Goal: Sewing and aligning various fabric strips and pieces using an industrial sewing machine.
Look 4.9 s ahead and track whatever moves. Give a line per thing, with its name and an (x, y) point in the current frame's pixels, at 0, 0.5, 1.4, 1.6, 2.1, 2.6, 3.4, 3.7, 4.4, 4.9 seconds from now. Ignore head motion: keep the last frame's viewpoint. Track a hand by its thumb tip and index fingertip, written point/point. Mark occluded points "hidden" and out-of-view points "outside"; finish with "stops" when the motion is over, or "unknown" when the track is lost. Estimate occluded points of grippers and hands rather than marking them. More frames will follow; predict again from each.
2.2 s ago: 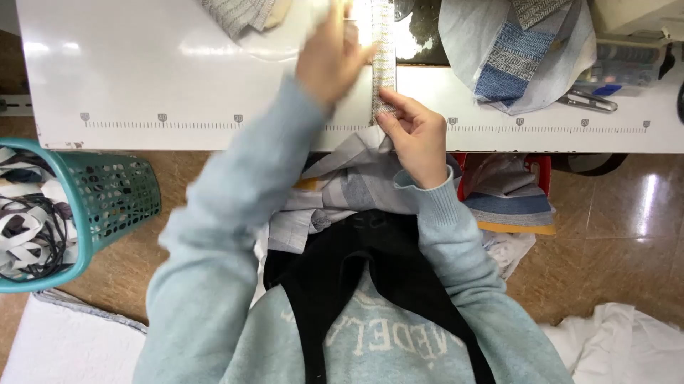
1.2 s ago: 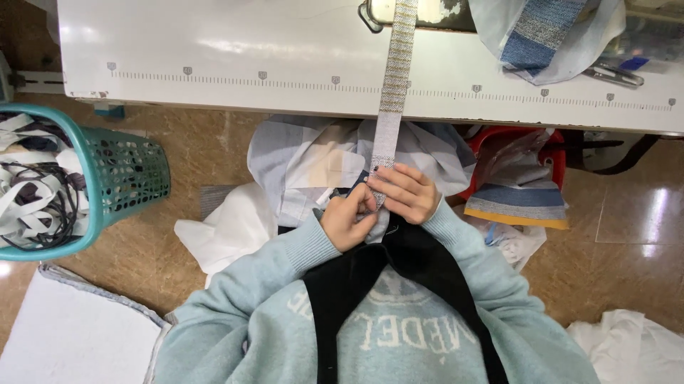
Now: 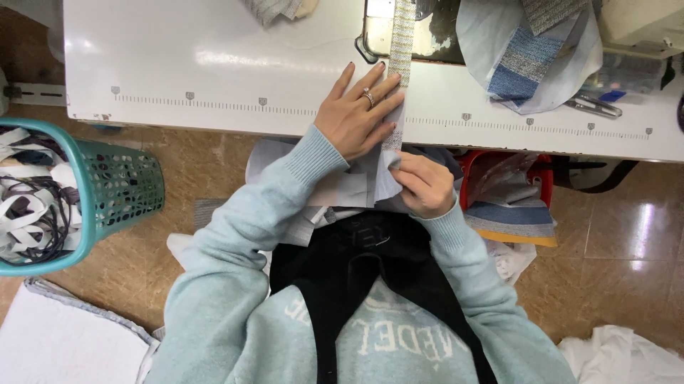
long folded striped fabric strip: (395, 117) (399, 90) (396, 103) (392, 115) (393, 118) (402, 90) (390, 76) (392, 70) (369, 140) (383, 138)
left hand: (394, 122)/(402, 91) (399, 88)/(410, 60) (405, 151)/(401, 148) (381, 204)/(356, 207) (384, 186)/(369, 177) (396, 127)/(404, 99) (397, 41)/(408, 14) (384, 66)/(378, 46) (356, 198)/(339, 207) (361, 228)/(360, 225)
right hand: (401, 169)/(390, 171) (398, 125)/(394, 125) (403, 136)/(396, 136) (388, 182)/(384, 180) (385, 207)/(381, 204) (394, 163)/(393, 161) (395, 91)/(393, 84) (377, 112)/(383, 112) (385, 154)/(383, 133) (370, 220)/(370, 217)

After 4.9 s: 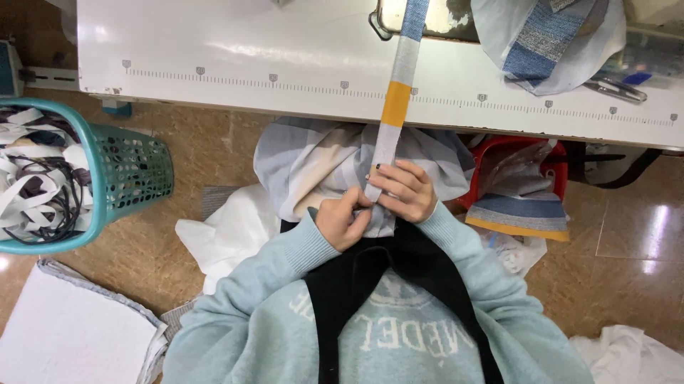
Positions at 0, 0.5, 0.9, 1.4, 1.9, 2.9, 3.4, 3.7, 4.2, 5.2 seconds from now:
long folded striped fabric strip: (393, 117) (405, 117) (412, 104) (415, 84) (411, 67) (407, 95) (409, 99) (411, 91) (412, 81) (408, 51)
left hand: (368, 210)/(367, 206) (389, 224)/(389, 214) (408, 121)/(421, 96) (406, 111)/(420, 79) (411, 81)/(423, 38) (390, 191)/(370, 190) (408, 169)/(407, 153) (410, 122)/(423, 84) (414, 98)/(423, 51) (410, 21)/outside
right hand: (377, 201)/(377, 198) (391, 199)/(393, 204) (395, 207)/(396, 207) (404, 171)/(393, 170) (414, 112)/(402, 109) (410, 165)/(397, 160) (404, 205)/(399, 204) (394, 204)/(388, 200) (401, 160)/(398, 155) (422, 61)/(409, 57)

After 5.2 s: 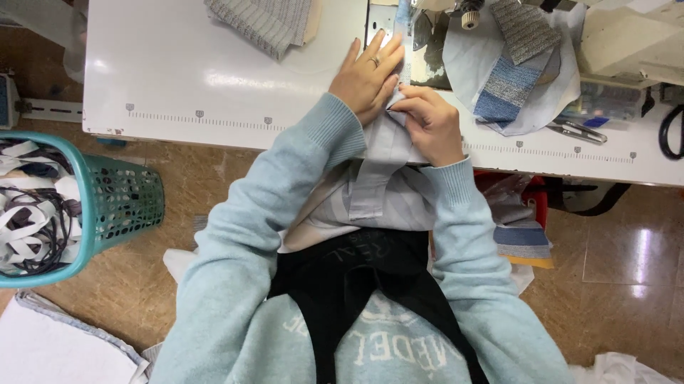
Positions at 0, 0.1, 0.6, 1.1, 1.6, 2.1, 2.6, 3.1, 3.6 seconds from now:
long folded striped fabric strip: (393, 101) (397, 95) (393, 132) (398, 129) (400, 106) (402, 72) (406, 64) (404, 73) (401, 65)
left hand: (394, 76)/(404, 48) (399, 76)/(388, 34) (382, 235)/(372, 237) (393, 163)/(405, 138) (395, 144)/(406, 115) (398, 105)/(409, 82) (401, 71)/(394, 49) (390, 105)/(389, 100) (391, 117)/(397, 107)
right hand: (406, 111)/(394, 108) (407, 105)/(393, 110) (383, 218)/(384, 215) (388, 232)/(383, 228) (391, 184)/(389, 182) (408, 136)/(395, 133) (405, 105)/(403, 101) (396, 113)/(412, 93) (392, 116)/(401, 118)

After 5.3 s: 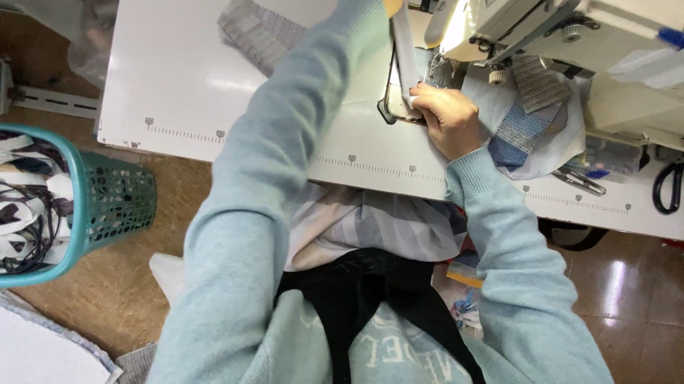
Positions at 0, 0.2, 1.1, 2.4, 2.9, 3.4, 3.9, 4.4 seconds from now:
long folded striped fabric strip: (404, 53) (350, 67) (328, 101) (335, 87) (330, 113) (301, 102) (335, 95) (327, 89)
wide blue and grey patterned fabric strip: (526, 119) (526, 119) (526, 119) hidden (459, 148) (483, 163) (443, 167) (443, 177)
right hand: (415, 100)/(410, 107) (396, 96)/(396, 104) (463, 139)/(471, 133) unknown

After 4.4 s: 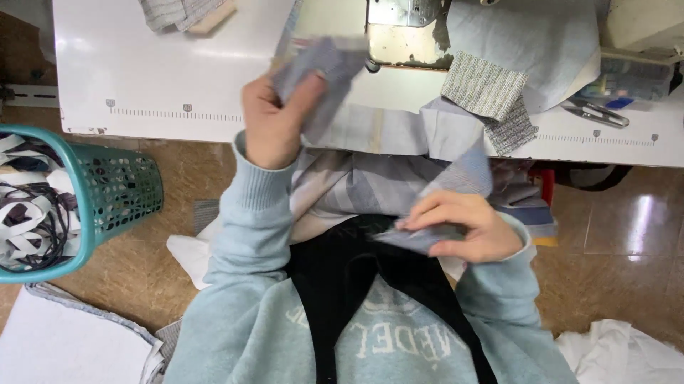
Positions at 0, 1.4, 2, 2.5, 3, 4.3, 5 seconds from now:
long folded striped fabric strip: (289, 43) (323, 71) (324, 72) (323, 74) (318, 36) outside outside
wide blue and grey patterned fabric strip: (438, 133) (437, 119) (437, 117) (433, 116) (387, 132) (399, 77) (411, 62)
left hand: (316, 81)/(319, 96) (392, 138)/(385, 132) (377, 140)/(373, 126) (376, 134)/(369, 114) (357, 54)/(367, 53) outside/(395, 9) (413, 18)/(409, 24)
right hand: (439, 236)/(430, 215) (415, 132)/(435, 139) (410, 133)/(429, 135) (412, 135)/(431, 138) (391, 89)/(386, 89) (420, 44)/(414, 31) (420, 50)/(415, 44)

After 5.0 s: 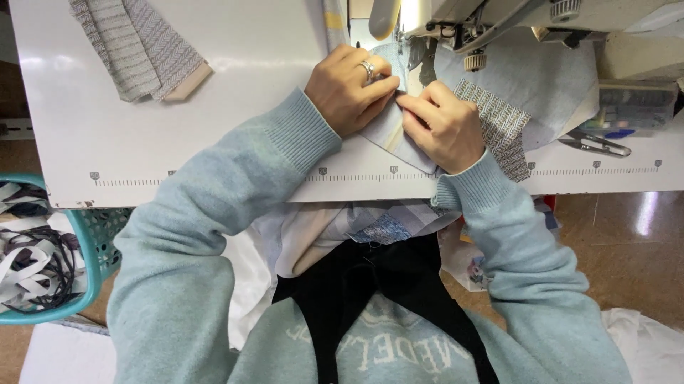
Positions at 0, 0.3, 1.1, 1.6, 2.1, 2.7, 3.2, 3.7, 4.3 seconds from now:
long folded striped fabric strip: (336, 27) (336, 28) (336, 15) (336, 3) (317, 19) (295, 36) hidden hidden hidden
wide blue and grey patterned fabric strip: (393, 133) (389, 130) (389, 119) (399, 105) (402, 104) (384, 106) (319, 147) (320, 184) (326, 148)
left hand: (394, 82)/(390, 84) (399, 86)/(388, 93) (392, 67)/(387, 73) (388, 54)/(390, 55) (379, 51)/(383, 29) (272, 3)/outside unknown
right hand: (404, 104)/(399, 97) (404, 104)/(399, 101) (401, 80)/(395, 77) (446, 44)/(416, 51) (450, 36)/(424, 47) (380, 165)/(404, 112) (393, 243)/(389, 248) (370, 241)/(374, 209) (342, 220)/(346, 215)

